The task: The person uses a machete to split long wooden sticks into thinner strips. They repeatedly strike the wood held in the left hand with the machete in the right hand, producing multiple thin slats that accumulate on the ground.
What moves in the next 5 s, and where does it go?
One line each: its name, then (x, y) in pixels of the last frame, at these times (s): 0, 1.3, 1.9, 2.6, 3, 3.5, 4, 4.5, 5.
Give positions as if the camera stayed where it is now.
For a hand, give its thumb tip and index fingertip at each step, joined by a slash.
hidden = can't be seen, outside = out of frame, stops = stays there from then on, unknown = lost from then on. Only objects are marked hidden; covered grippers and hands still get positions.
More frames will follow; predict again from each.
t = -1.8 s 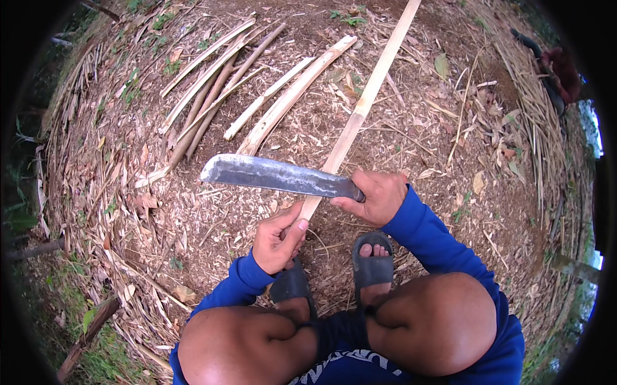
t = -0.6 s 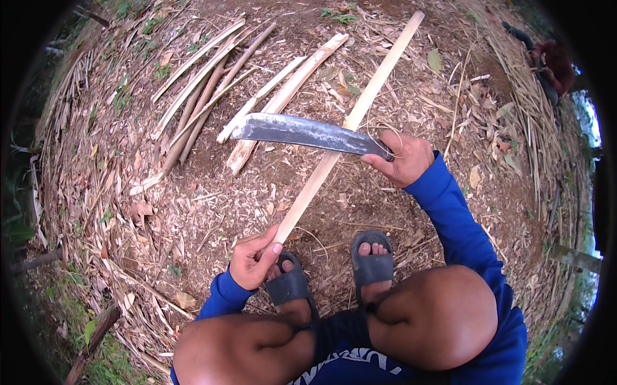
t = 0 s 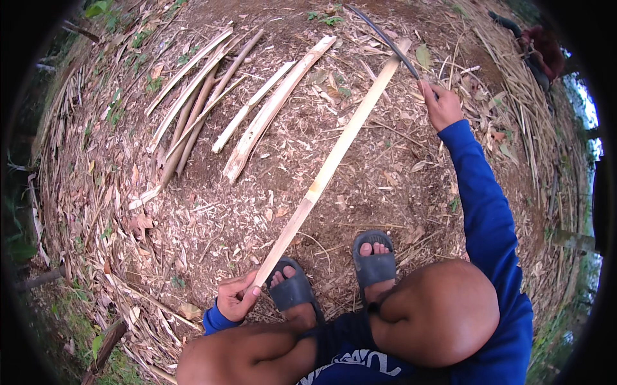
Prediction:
machete with orange handle: (393, 47) (381, 54) (302, 148) (369, 80) (408, 55) (352, 98) (377, 87) (383, 96) (397, 56)
long flat pale wooden slat: (332, 164) (327, 149) (316, 118) (348, 136) (346, 146) (351, 146) (353, 148) (341, 162) (297, 131)
left hand: (257, 288)/(258, 269) (268, 265)/(287, 261) (272, 237)/(284, 229) (271, 271)/(278, 267) (264, 280)/(271, 273) (264, 279)/(269, 272) (267, 279)/(275, 275) (256, 288)/(260, 282) (246, 273)/(251, 269)
right hand: (418, 83)/(421, 91) (398, 82)/(406, 95) (343, 171)/(366, 162) (396, 116)/(411, 122) (424, 89)/(436, 105) (395, 129)/(414, 131) (412, 113)/(429, 117) (419, 112)/(436, 113) (412, 94)/(415, 121)

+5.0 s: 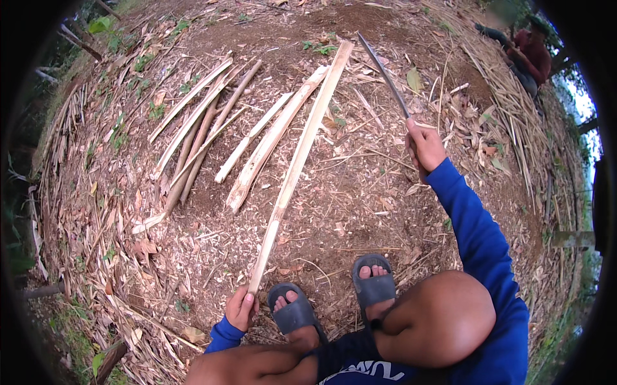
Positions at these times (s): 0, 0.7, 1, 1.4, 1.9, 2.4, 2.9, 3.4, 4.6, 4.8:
machete with orange handle: (390, 85) (449, 89) (427, 97) (414, 92) (327, 127) (260, 209) (256, 224) (295, 164) (294, 187) (289, 186)
long flat pale wooden slat: (298, 162) (331, 173) (323, 184) (383, 146) (297, 182) (303, 196) (309, 210) (297, 213) (223, 296) (220, 292)
left hand: (252, 298)/(257, 294) (226, 276)/(221, 269) (213, 235)/(211, 223) (381, 152)/(377, 139) (297, 186)/(291, 203) (301, 229)/(302, 228) (307, 226)/(302, 219) (308, 216)/(303, 219) (302, 206)/(297, 209) (297, 204)/(292, 212)
right hand: (406, 121)/(409, 147) (405, 111)/(408, 116) (378, 145)/(379, 147) (368, 159)/(363, 157) (355, 193)/(363, 182) (329, 234)/(329, 215) (324, 232)/(327, 217) (328, 220)/(332, 210) (332, 234)/(334, 223) (328, 234)/(331, 224)

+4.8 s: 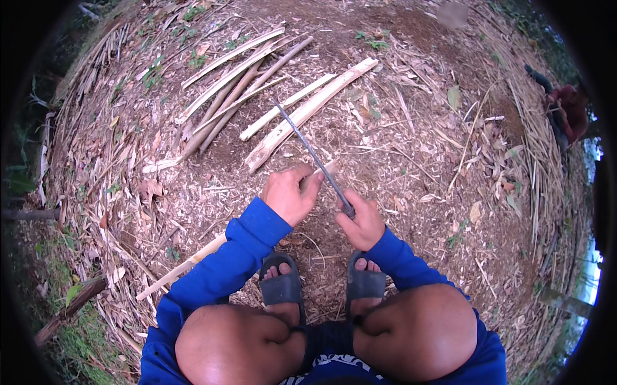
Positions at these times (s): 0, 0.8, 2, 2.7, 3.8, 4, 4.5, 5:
machete with orange handle: (314, 157) (305, 176) (296, 172) (304, 168) (299, 169) (299, 170) (331, 142) (304, 164)
long flat pale wooden slat: (218, 243) (306, 163) (308, 173) (324, 186) (311, 196) (310, 198) (323, 177) (332, 172)
left hand: (318, 175)/(310, 182) (300, 167)/(289, 180) (304, 182)/(297, 193) (317, 197)/(310, 200) (325, 214)/(305, 205) (318, 211)/(306, 206) (318, 184)/(317, 192) (318, 182)/(321, 180)
right hand: (339, 213)/(344, 205) (329, 214)/(331, 209) (327, 216)/(330, 215) (321, 214)/(326, 218) (319, 216)/(319, 180) (317, 213)/(320, 182) (341, 200)/(355, 163) (345, 208)/(350, 176)

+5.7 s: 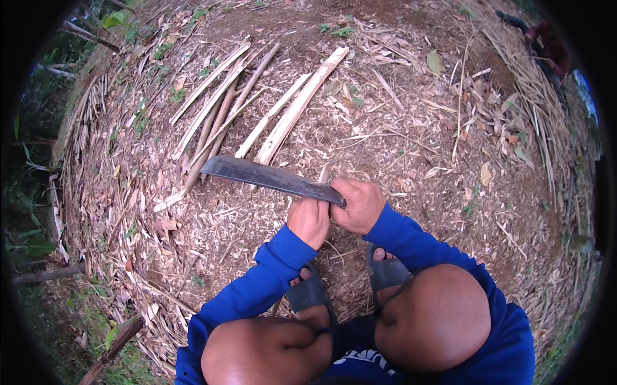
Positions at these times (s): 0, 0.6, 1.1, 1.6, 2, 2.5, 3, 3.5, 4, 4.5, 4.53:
machete with orange handle: (278, 179) (280, 178) (278, 177) (281, 174) (268, 183) (269, 184) (268, 188) (266, 194) (265, 193) (271, 190) (270, 191)
long flat pale wooden slat: (323, 177) (325, 177) (325, 174) (321, 176) (314, 177) (291, 262) (290, 256) (291, 258) stops
left hand: (324, 195)/(323, 195) (337, 197)/(328, 200) (337, 195)/(328, 196) (335, 194)/(326, 197) (333, 200)/(323, 198) (329, 195)/(316, 187) (330, 200)/(326, 196) (329, 204)/(328, 205) (329, 201)/(327, 203) (336, 202)/(331, 202) (336, 202)/(332, 201)
right hand: (338, 201)/(338, 192) (335, 199)/(336, 189) (333, 196)/(335, 188) (333, 195)/(337, 191) (332, 197)/(335, 192) (324, 194)/(329, 187) (330, 198)/(331, 192) (330, 201)/(332, 196) (322, 199)/(329, 192) (332, 200)/(336, 196) (332, 199)/(335, 196)

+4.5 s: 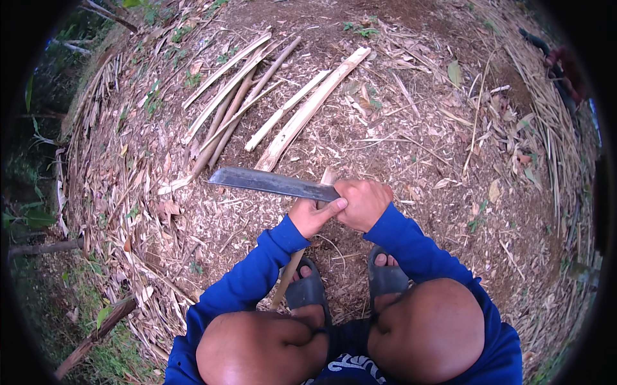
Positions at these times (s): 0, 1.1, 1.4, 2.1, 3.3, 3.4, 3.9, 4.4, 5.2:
machete with orange handle: (280, 185) (280, 185) (281, 189) (279, 180) (280, 178) (281, 180) (280, 173) stops
long flat pale wooden slat: (297, 256) (299, 257) (301, 258) (298, 257) (288, 269) (330, 177) (286, 277) (333, 176) (330, 179)
left hand: (345, 203)/(340, 202) (345, 206)/(343, 206) (345, 208)/(343, 208) (342, 197)/(335, 197) (344, 202)/(331, 171) (343, 202)/(332, 175) (340, 192)/(330, 194) (346, 196)/(335, 194) (342, 201)/(329, 188)

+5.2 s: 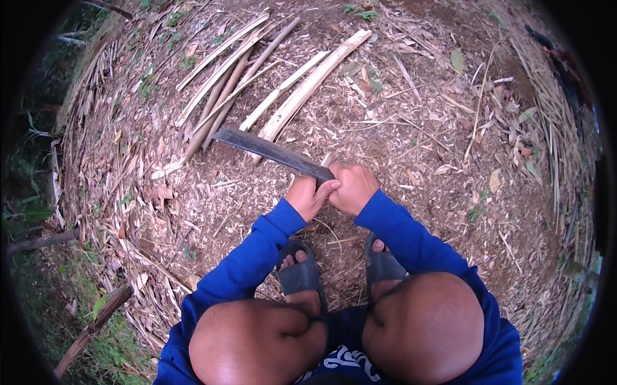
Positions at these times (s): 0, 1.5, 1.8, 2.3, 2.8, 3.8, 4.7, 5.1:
machete with orange handle: (278, 153) (279, 171) (276, 164) (274, 173) (283, 160) (279, 177) (298, 155) (296, 158)
long flat pale wooden slat: (327, 161) (293, 238) (294, 237) (291, 242) (296, 236) (300, 228) (291, 217) (294, 222)
left hand: (339, 183)/(326, 170) (341, 192)/(336, 186) (341, 191)/(338, 186) (338, 190)/(332, 194) (341, 186)/(336, 191) (317, 182)/(325, 186) (312, 167)/(318, 175) (313, 169)/(322, 178)
right hand: (332, 183)/(337, 178) (338, 190)/(342, 184) (337, 188)/(342, 181) (333, 191)/(339, 184) (340, 186)/(344, 179) (335, 192)/(342, 189) (351, 182)/(356, 182) (345, 186)/(348, 185)

